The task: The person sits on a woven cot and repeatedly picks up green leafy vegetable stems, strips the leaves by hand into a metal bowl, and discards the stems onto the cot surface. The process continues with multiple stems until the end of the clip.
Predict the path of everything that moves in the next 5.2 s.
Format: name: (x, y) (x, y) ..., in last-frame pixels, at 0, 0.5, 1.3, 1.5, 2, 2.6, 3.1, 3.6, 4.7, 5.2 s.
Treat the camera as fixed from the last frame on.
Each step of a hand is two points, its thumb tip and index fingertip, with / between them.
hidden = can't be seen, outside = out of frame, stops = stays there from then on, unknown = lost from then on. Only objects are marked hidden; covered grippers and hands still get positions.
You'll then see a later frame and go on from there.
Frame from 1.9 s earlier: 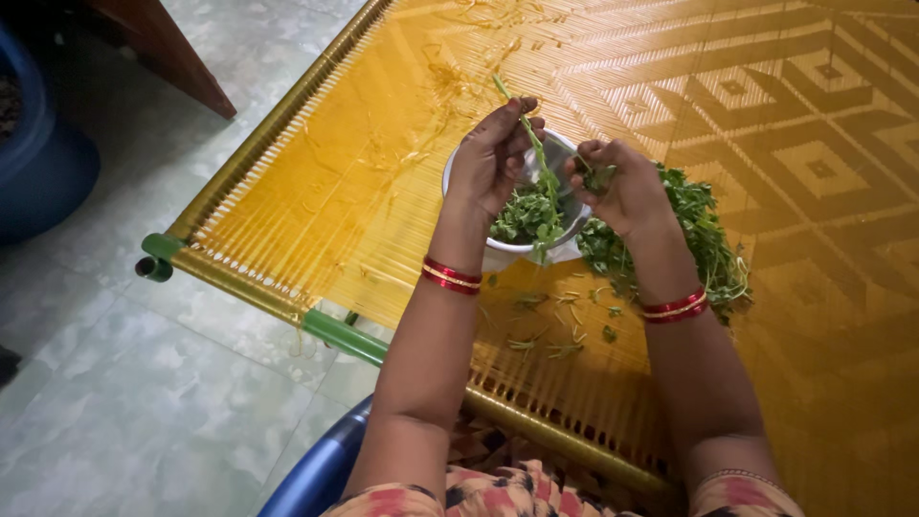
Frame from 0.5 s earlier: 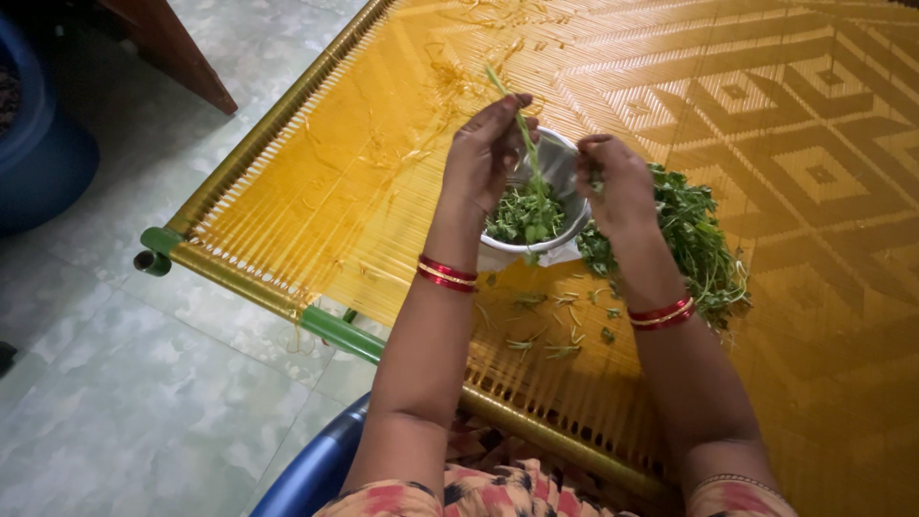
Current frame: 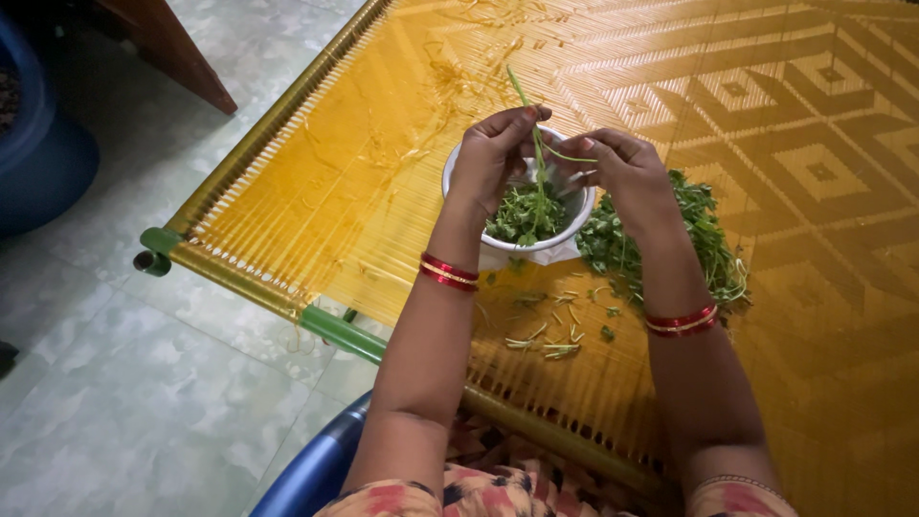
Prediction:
long leafy green stem: (540, 152) (537, 151) (545, 154) (544, 155) (548, 159) (550, 162) (559, 161) (553, 150) (532, 126) (491, 112)
left hand: (528, 112)/(545, 116) (529, 109)/(545, 118) (542, 119)/(557, 124) (541, 119)/(554, 126) (549, 126)/(560, 132) (555, 132)/(565, 139) (561, 137)/(573, 143) (540, 122)/(557, 124) (506, 107)/(519, 102) (459, 97)/(470, 91)
right hand: (587, 141)/(569, 146) (569, 165)/(558, 164) (575, 153)/(562, 157) (567, 164)/(563, 163) (571, 169)/(566, 165) (580, 154)/(568, 154) (581, 157)/(574, 160) (592, 151)/(584, 154) (562, 159)/(550, 158) (554, 185)/(537, 190)

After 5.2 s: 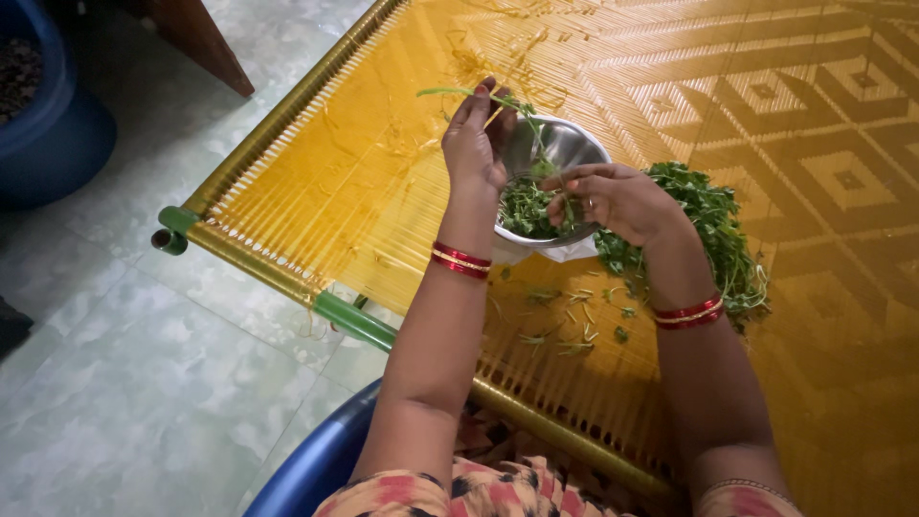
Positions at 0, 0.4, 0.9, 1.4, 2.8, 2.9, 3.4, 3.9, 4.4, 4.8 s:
long leafy green stem: (511, 105) (505, 103) (496, 100) (504, 111) (568, 127) (570, 127) (557, 126) (569, 128) (571, 132) (563, 130)
left hand: (479, 88)/(490, 83) (468, 87)/(479, 81) (454, 86)/(464, 80) (459, 89)/(472, 82) (573, 141)/(578, 137) (574, 140)/(580, 137) (564, 135)/(570, 131) (573, 140)/(578, 138) (577, 145)/(579, 146) (568, 143)/(566, 141)
right hand: (572, 180)/(554, 186) (577, 179)/(565, 185) (597, 174)/(589, 171) (609, 163)/(602, 168) (617, 150)/(622, 145) (615, 150)/(629, 138) (599, 161)/(602, 154) (594, 157)/(597, 146) (613, 146)/(618, 140) (596, 156)/(607, 149)

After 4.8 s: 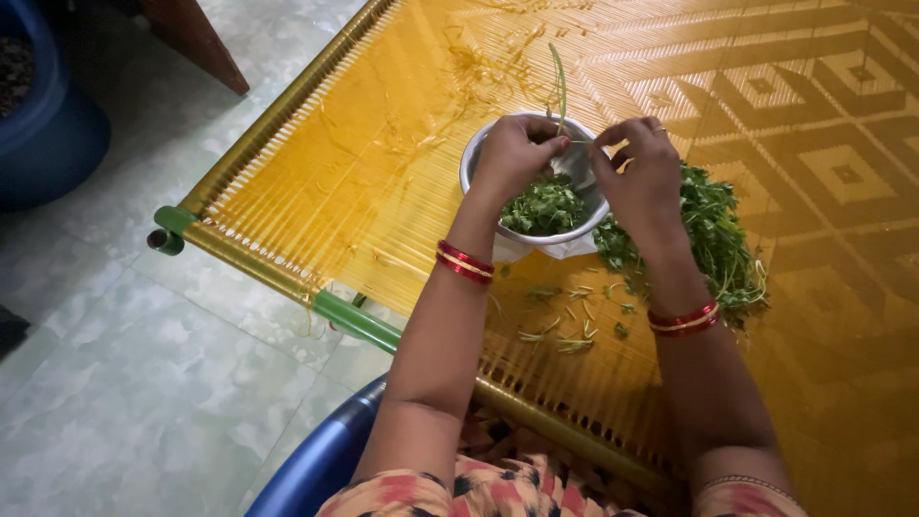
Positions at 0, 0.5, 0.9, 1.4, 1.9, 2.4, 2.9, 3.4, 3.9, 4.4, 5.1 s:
long leafy green stem: (560, 126) (575, 131) (579, 121) (548, 107) (537, 104) (516, 86) (538, 98) (534, 95) (535, 96) (550, 92) (519, 82)
left hand: (566, 139)/(564, 138) (579, 146)/(579, 148) (582, 135)/(589, 132) (547, 98)/(558, 90) (531, 88)/(538, 81) (516, 86)/(521, 74) (536, 93)/(545, 84) (540, 95)/(549, 90) (539, 95)/(549, 88) (557, 100)/(566, 90) (525, 87)/(533, 75)
right hand: (593, 151)/(605, 144) (584, 151)/(596, 149) (607, 142)/(604, 139) (584, 160)/(575, 153) (575, 162)/(567, 164) (602, 150)/(594, 152) (587, 157)/(575, 150) (584, 154)/(575, 147) (574, 158)/(574, 146) (589, 152)/(587, 161) (598, 154)/(596, 154)

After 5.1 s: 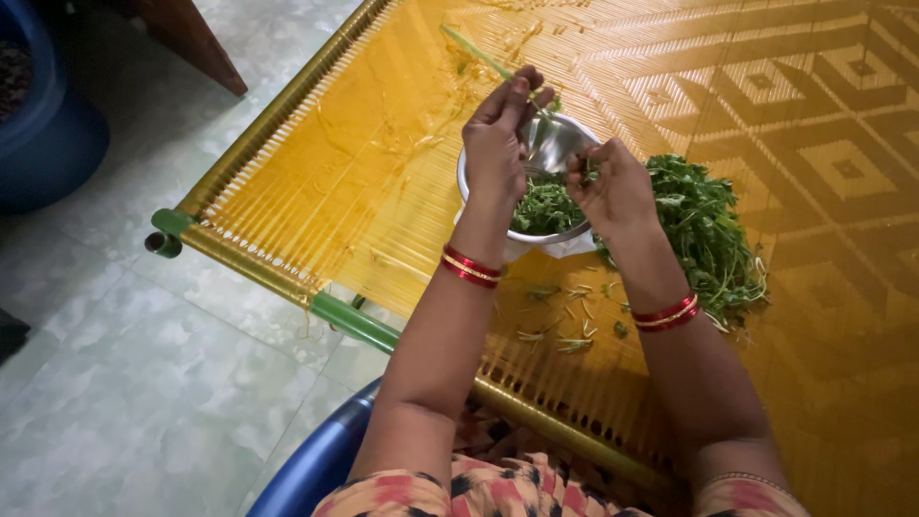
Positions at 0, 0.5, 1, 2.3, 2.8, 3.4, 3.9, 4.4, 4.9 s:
long leafy green stem: (514, 79) (560, 95) (559, 97) (550, 100) (551, 113) (528, 104) (527, 103) (532, 102) (550, 113)
left hand: (520, 85)/(528, 72) (567, 109)/(578, 102) (569, 111)/(579, 104) (561, 106)/(570, 113) (553, 99)/(565, 103) (509, 84)/(527, 87) (519, 85)/(536, 89) (528, 86)/(544, 90) (553, 100)/(569, 105)
right hand: (595, 151)/(593, 151) (590, 146)/(582, 151) (596, 142)/(592, 151) (590, 141)/(582, 146) (583, 148)/(576, 149) (582, 156)/(567, 146) (577, 149)/(567, 149) (583, 147)/(578, 150) (588, 144)/(575, 146)

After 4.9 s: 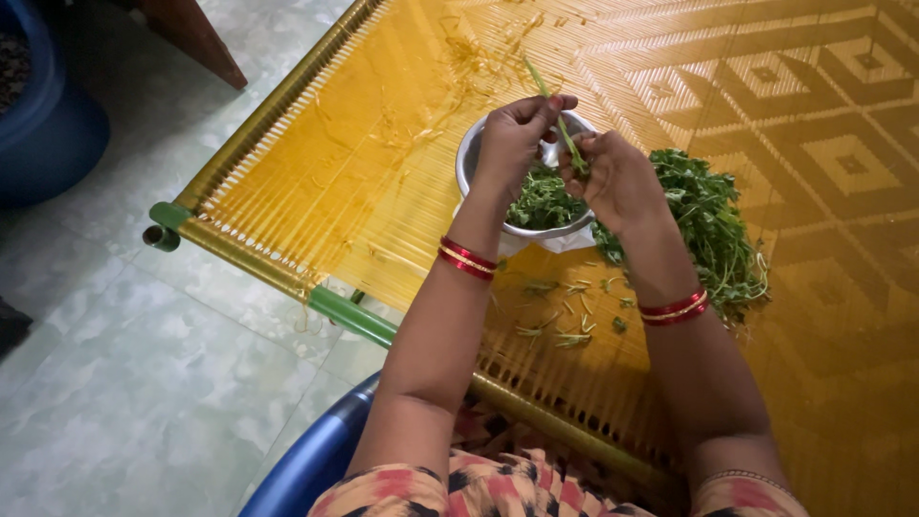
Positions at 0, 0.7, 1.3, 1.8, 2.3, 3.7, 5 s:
left hand: (558, 97)/(574, 103) (553, 102)/(566, 103) (576, 107)/(592, 110) (579, 115)/(589, 124) (572, 113)/(583, 117) (559, 221)/(575, 223) (674, 196)/(677, 199)
right hand: (593, 142)/(580, 144) (584, 151)/(579, 151) (589, 139)/(581, 140) (588, 147)/(582, 143) (581, 151)/(577, 151) (628, 133)/(614, 138) (784, 112)/(767, 117)

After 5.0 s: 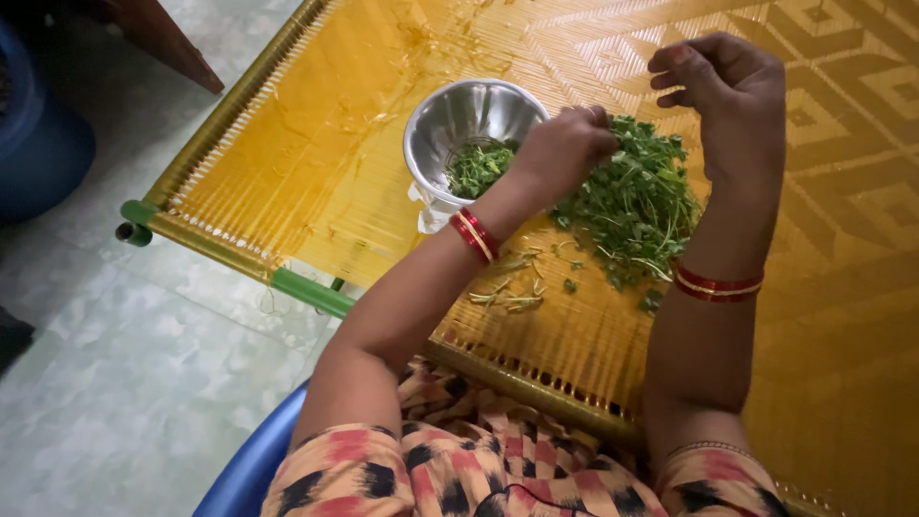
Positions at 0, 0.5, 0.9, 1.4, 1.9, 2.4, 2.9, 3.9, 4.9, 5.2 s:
thin leafy green sprig: hidden (496, 77) (475, 68) (442, 50) (500, 87) (498, 83) (481, 97) (486, 81) (497, 82) (482, 70)
left hand: (605, 148)/(608, 151) (490, 53)/(490, 43) (454, 37)/(454, 28) (430, 29)/(434, 24) (492, 93)/(497, 82) (498, 98)/(505, 98) (487, 99)/(483, 91) (483, 61)/(481, 60) (498, 75)/(497, 73) (485, 61)/(484, 66)
right hand: (681, 47)/(669, 54) (554, 87)/(540, 92) (509, 113)/(497, 111) (528, 111)/(513, 116) (520, 103)/(511, 105) (511, 114)/(504, 108) (513, 112)/(512, 112) (508, 113)/(501, 119) (514, 110)/(504, 117) (524, 107)/(521, 111)

